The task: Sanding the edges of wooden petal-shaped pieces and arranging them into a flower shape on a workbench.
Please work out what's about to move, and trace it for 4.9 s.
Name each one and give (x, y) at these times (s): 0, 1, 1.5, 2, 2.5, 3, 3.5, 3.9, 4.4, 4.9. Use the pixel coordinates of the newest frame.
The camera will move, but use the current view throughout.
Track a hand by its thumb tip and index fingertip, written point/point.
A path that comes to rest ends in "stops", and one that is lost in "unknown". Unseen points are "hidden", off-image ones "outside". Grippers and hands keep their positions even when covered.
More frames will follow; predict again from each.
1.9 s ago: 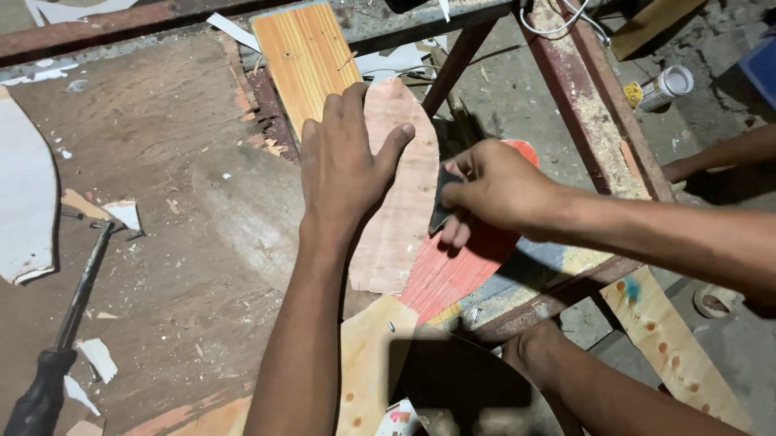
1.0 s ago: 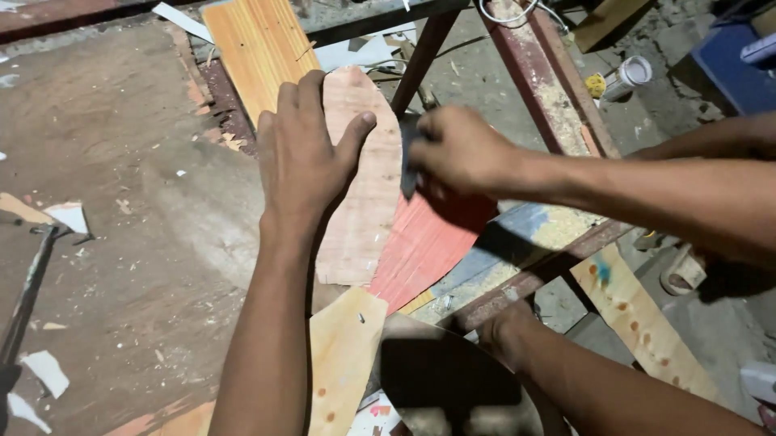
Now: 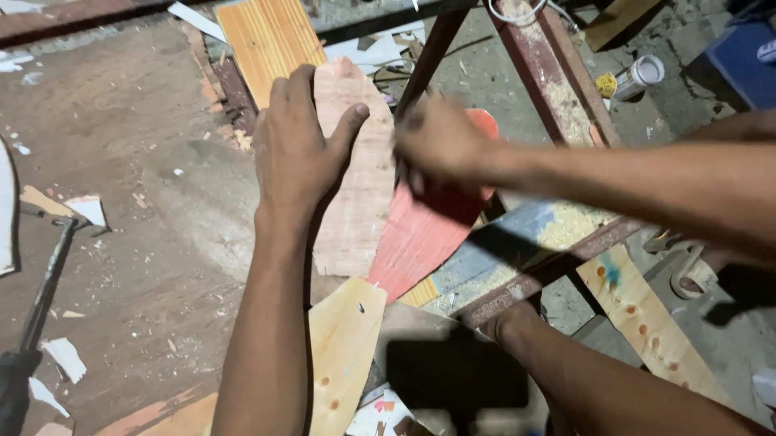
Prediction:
dark folded sandpaper: (404, 139) (388, 106) (398, 122) (504, 257) (530, 290) (572, 346) (580, 354) (564, 365) (562, 312) (590, 244)
left hand: (362, 106)/(313, 73) (356, 102)/(312, 69) (349, 100)/(312, 73) (390, 126)/(367, 80) (390, 120)/(389, 99) (466, 165)/(453, 117) (460, 159)/(439, 119) (451, 156)/(445, 123) (400, 130)/(384, 102) (391, 299)/(372, 294)
right hand: (396, 129)/(401, 157) (382, 78)/(383, 113) (406, 128)/(414, 151) (514, 266)/(515, 283) (541, 295)/(534, 315) (574, 352)/(546, 339) (590, 365)/(565, 353) (572, 376)/(577, 382) (585, 324)/(589, 347) (598, 265)/(596, 286)

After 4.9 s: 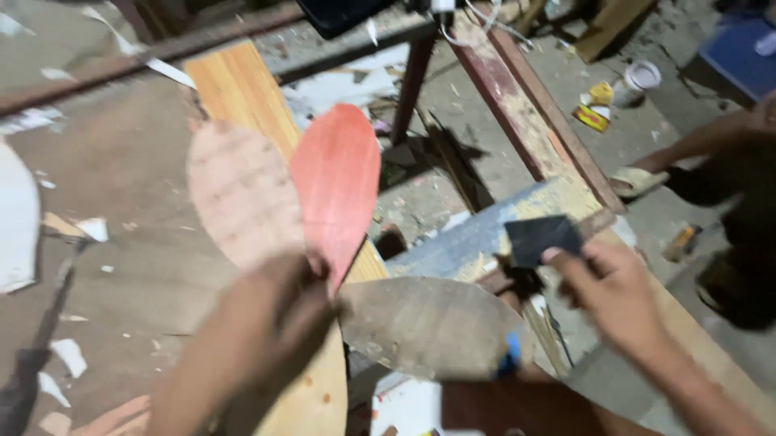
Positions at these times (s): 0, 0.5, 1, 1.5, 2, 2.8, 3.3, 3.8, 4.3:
flower of joined wooden petals: (313, 288) (310, 294) (321, 289) (332, 269) (310, 244) (292, 217) (298, 210) (307, 221) (299, 255)
dark folded sandpaper: (542, 240) (596, 195) (632, 214) (627, 237) (621, 242) (615, 245) (622, 252) (616, 252) (615, 251)
left hand: (333, 290)/(322, 288) (306, 325)/(304, 315) (331, 310)/(310, 315) (359, 298)/(330, 302) (304, 241)/(294, 244) (303, 198)/(247, 238) (320, 195)/(275, 242) (321, 212)/(274, 238) (299, 260)/(282, 260)
right hand: (550, 259)/(552, 280) (597, 211)/(591, 231) (637, 225)/(630, 238) (634, 244)/(633, 268) (624, 253)/(626, 280) (630, 274)/(624, 268) (615, 260)/(607, 278) (610, 264)/(604, 285) (608, 266)/(601, 293)

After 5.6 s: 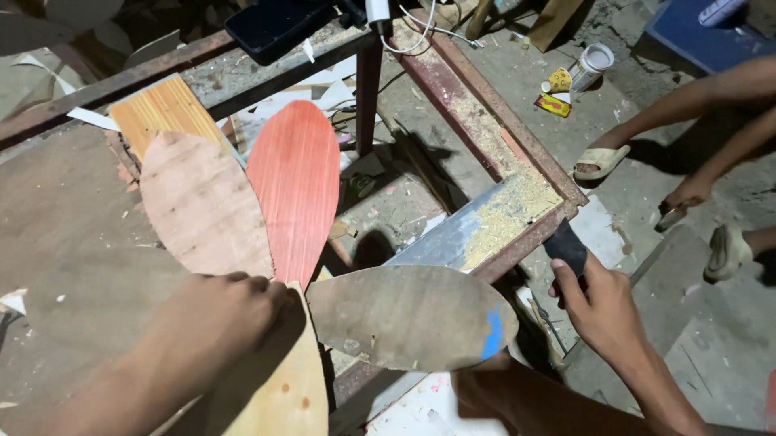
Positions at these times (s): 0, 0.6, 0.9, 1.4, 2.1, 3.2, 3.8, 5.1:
flower of joined wooden petals: (281, 291) (278, 271) (259, 224) (198, 201) (245, 232) (246, 262) (225, 317) (267, 265)
dark folded sandpaper: (565, 248) (562, 249) (561, 251) (561, 252) (491, 208) hidden hidden (464, 217)
left hand: (287, 302)/(263, 313) (264, 293)/(273, 276) (247, 254)/(241, 253) (191, 206)/(153, 246) (254, 230)/(237, 253) (265, 252)/(220, 282) (208, 292)/(174, 328) (265, 296)/(254, 302)
right hand: (557, 263)/(560, 279) (552, 266)/(557, 283) (550, 268)/(558, 287) (552, 269)/(560, 285) (511, 228)/(506, 203) (415, 233)/(416, 185) (421, 185)/(425, 176) (438, 256)/(423, 235)

